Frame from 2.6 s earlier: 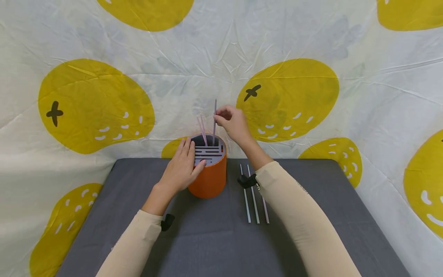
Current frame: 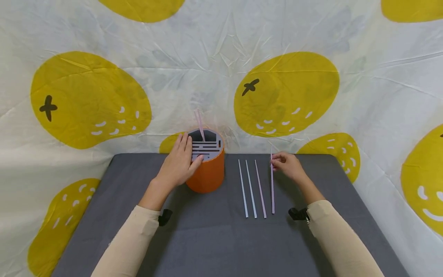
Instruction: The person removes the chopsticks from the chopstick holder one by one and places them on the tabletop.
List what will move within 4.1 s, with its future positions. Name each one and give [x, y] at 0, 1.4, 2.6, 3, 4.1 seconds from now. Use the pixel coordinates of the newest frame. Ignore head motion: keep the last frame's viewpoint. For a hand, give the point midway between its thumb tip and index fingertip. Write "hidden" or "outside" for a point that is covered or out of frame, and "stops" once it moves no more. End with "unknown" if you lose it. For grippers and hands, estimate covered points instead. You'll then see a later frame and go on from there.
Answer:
purple chopstick: [272, 183] [273, 191] [275, 204] stops
right hand: [276, 161] [270, 171] [272, 167] [267, 156] [222, 124]

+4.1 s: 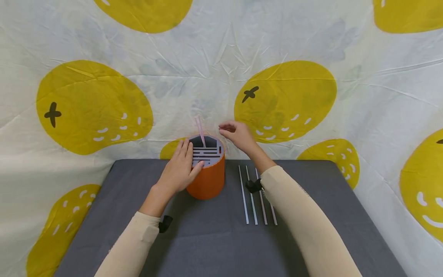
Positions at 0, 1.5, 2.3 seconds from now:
pink chopstick: [202, 132] [203, 133] [215, 124]
right hand: [223, 129] [205, 129] [219, 111]

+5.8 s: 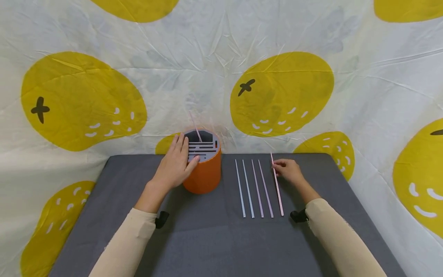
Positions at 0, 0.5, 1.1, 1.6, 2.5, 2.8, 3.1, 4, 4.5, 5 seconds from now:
pink chopstick: [277, 184] [276, 187] [275, 188] [275, 189] [275, 193] stops
right hand: [278, 166] [276, 169] [276, 170] [276, 170] [261, 149] [249, 140] [234, 131] [200, 122] stops

